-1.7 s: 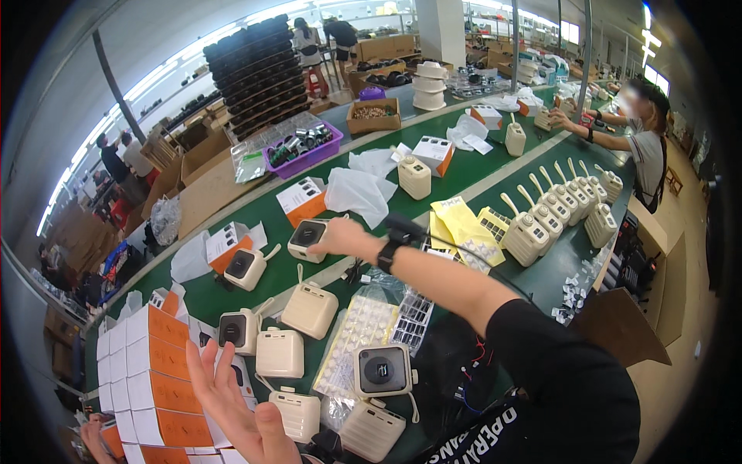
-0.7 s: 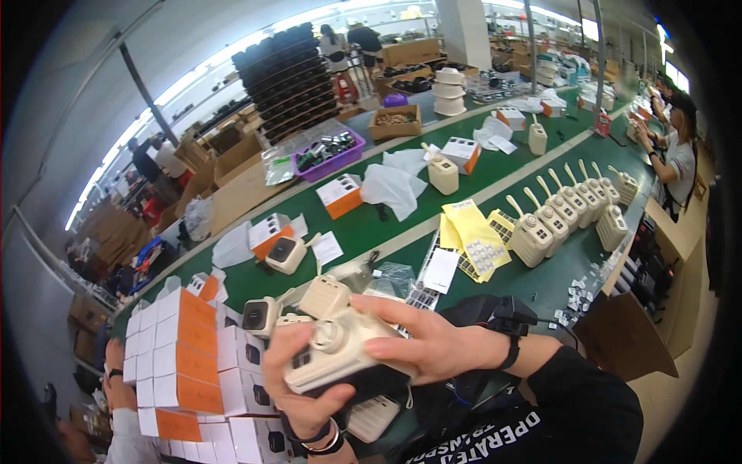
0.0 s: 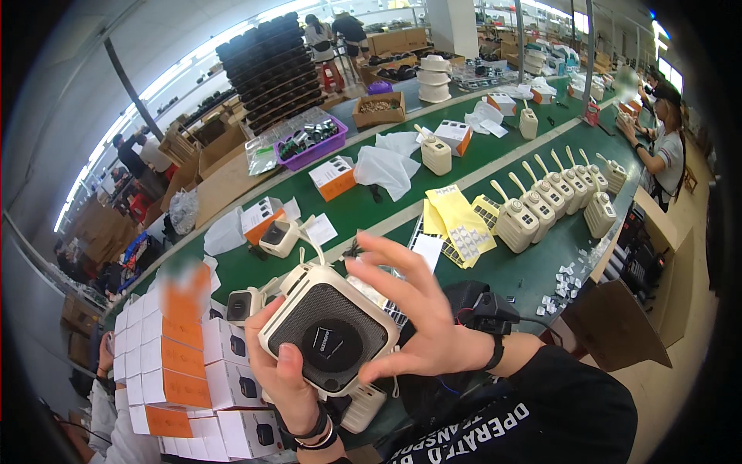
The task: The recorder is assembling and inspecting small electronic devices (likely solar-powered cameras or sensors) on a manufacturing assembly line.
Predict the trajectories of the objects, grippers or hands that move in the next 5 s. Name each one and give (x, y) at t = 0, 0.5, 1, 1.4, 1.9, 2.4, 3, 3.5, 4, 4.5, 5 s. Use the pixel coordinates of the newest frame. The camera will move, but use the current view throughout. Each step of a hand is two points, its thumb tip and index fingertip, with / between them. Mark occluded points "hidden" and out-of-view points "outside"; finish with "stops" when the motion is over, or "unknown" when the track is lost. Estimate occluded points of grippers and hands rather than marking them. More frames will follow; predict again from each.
cream portable speaker with strap: (328, 331) (318, 311) (364, 306) (351, 304) (376, 303) (385, 299) (348, 288) (385, 260) (371, 202) (421, 158) (421, 158)
cream portable speaker with strap: (278, 238) (278, 238) (278, 238) (278, 238) (278, 238) (278, 238) (278, 238) (278, 238) (278, 238) (278, 238) (340, 182)
left hand: (285, 345)/(278, 302) (357, 339)/(302, 309) (382, 312)/(335, 275) (317, 313)/(296, 283) (324, 314)/(307, 283) (330, 318)/(306, 285) (265, 309)/(302, 278) (324, 307)/(308, 272) (285, 312)/(245, 271) (197, 357)/(170, 309) (194, 326)/(166, 312)
right hand: (359, 377)/(355, 270) (381, 328)/(372, 328) (410, 300)/(409, 280) (384, 310)/(377, 296) (382, 312)/(381, 297) (384, 311)/(381, 269) (388, 320)/(353, 239) (381, 339)/(391, 210) (376, 209)/(382, 176) (379, 190)/(389, 156) (344, 219)/(348, 170)

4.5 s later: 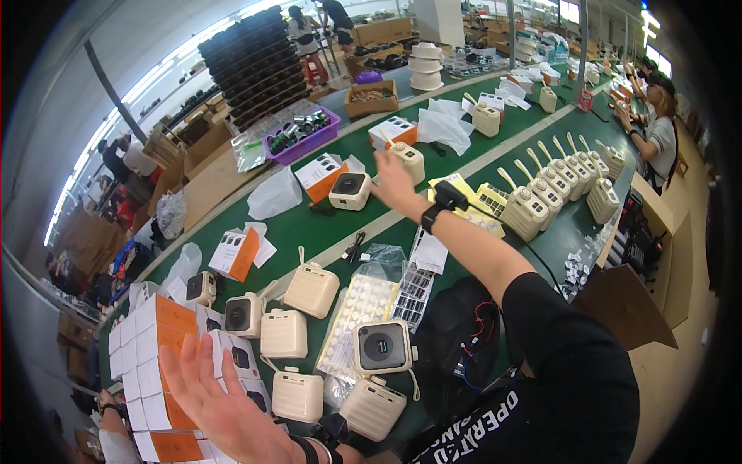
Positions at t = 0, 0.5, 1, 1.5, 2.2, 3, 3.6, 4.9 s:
cream portable speaker with strap: (350, 190) (328, 194) (396, 396) (403, 375) (361, 317) (405, 335) (404, 339) (450, 138)
cream portable speaker with strap: (201, 288) (201, 288) (201, 288) (201, 288) (201, 288) (201, 288) (201, 288) (269, 245)
left hand: (198, 408)/(163, 351) (190, 367)/(161, 346) (384, 396)/(304, 339) (275, 348)/(290, 305) (272, 326)/(311, 293) (295, 378)/(313, 312) (303, 397)/(311, 323) outside/(193, 387)
right hand: (371, 187)/(380, 151) (336, 222)/(337, 170) (402, 356)/(375, 340) (391, 392)/(370, 250) (366, 382)/(351, 247) (423, 352)/(411, 232) (432, 283)/(399, 269) (281, 265)/(271, 229)

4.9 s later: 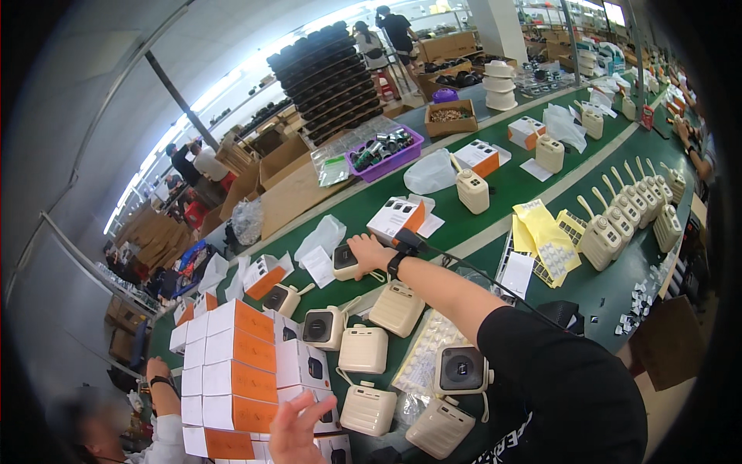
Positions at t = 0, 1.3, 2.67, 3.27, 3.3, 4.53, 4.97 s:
cream portable speaker with strap: (348, 260) (525, 383) (514, 363) (447, 207) (444, 207) (508, 183) (508, 183)
cream portable speaker with strap: (281, 300) (281, 300) (281, 300) (281, 300) (281, 300) (506, 304) (684, 252)
left hand: outside/(282, 397) (498, 413)/(439, 349) (376, 417)/(410, 342) (383, 327)/(340, 294) (388, 323)/(346, 288) (526, 332)/(477, 287) (342, 260)/(300, 231)
right hand: (359, 280)/(352, 244) (527, 368)/(494, 310) (511, 410)/(524, 272) (451, 220)/(459, 198) (451, 221)/(459, 197) (539, 310)/(521, 266) (655, 267)/(671, 255)

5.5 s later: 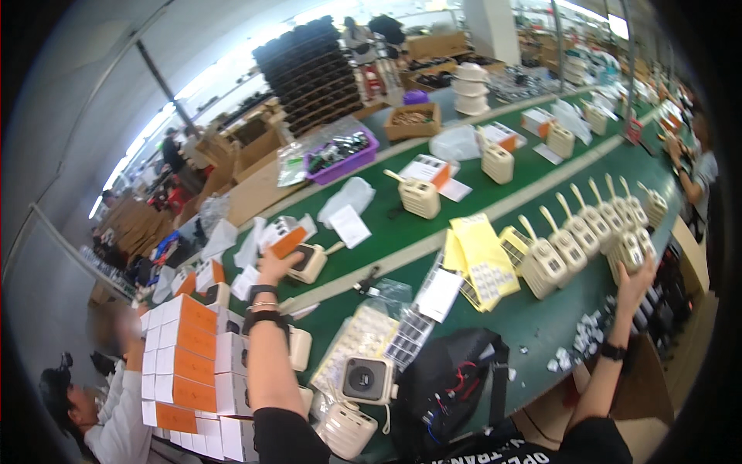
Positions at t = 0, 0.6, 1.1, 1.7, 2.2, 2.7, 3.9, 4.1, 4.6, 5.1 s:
cream portable speaker with strap: (306, 262) (379, 235) (370, 412) (364, 401) (381, 420) (383, 433) (364, 385) (358, 385) (557, 317) (627, 267)
left hand: (297, 259)/(262, 245) (388, 271)/(339, 235) outside/(278, 380) (332, 436)/(318, 375) outside/(344, 426) outside/(335, 445) (336, 412)/(333, 362) (328, 423)/(327, 367) (300, 399)/(296, 359) (243, 272)/(234, 255)
right hand: (623, 260)/(645, 245) (548, 291)/(565, 242) outside/(376, 405) (392, 405)/(368, 395) (426, 457)/(388, 396) outside/(387, 411) (377, 441)/(402, 374) (388, 434)/(418, 347) (558, 354)/(593, 312) (625, 286)/(647, 265)

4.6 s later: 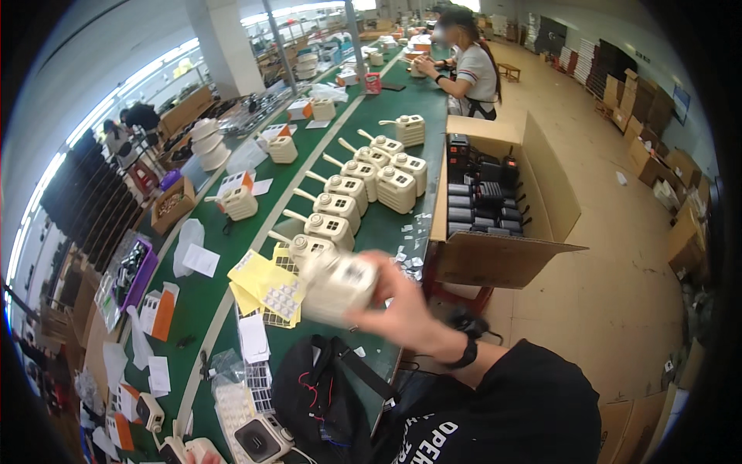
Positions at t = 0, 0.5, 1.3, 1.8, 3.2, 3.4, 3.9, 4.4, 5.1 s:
cream portable speaker with strap: (337, 288) (405, 194) (393, 198) stops
cream portable speaker with strap: (148, 412) (148, 412) (156, 376) (234, 408) (390, 224) (393, 216) hidden hidden (370, 239)
cream portable speaker with strap: (260, 441) (260, 441) (260, 441) (260, 441) (260, 441) (259, 436) (274, 413) (187, 404) (194, 461)
left hand: outside/(191, 455) (126, 419)/(114, 411) (145, 372)/(161, 384) (190, 403)/(227, 387) (244, 449)/(228, 427) outside/(232, 432) (279, 411)/(241, 405) (197, 405)/(162, 399) outside/(166, 452)
right hand: (347, 316)/(356, 263) (411, 210)/(420, 180) (374, 242)/(379, 210) (252, 421)/(191, 372) (394, 245)/(411, 211) (396, 235)/(418, 197) unknown

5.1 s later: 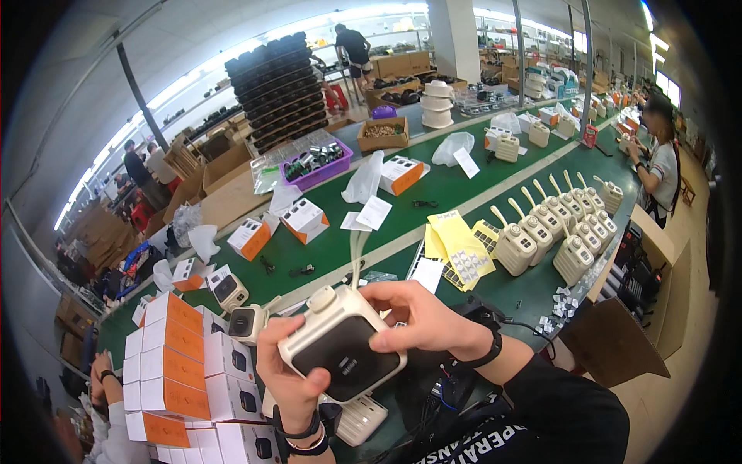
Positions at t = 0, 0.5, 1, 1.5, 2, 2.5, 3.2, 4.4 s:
cream portable speaker with strap: (343, 346) (332, 340) (328, 337) (334, 332) (335, 335) (348, 335) (324, 333) (341, 299)
left hand: (328, 372)/(294, 322) (311, 358)/(279, 321) (337, 372)/(268, 338) (337, 369)/(272, 333) (316, 355)/(278, 321) (329, 354)/(293, 319) (262, 343)/(288, 316) (321, 339)/(283, 301)
right hand: (369, 343)/(346, 308) (358, 325)/(349, 295) (367, 363)/(364, 356) (367, 359)/(369, 347) (370, 360)/(369, 346) (362, 352)/(363, 338) (382, 266)/(346, 268) (358, 350)/(361, 258)

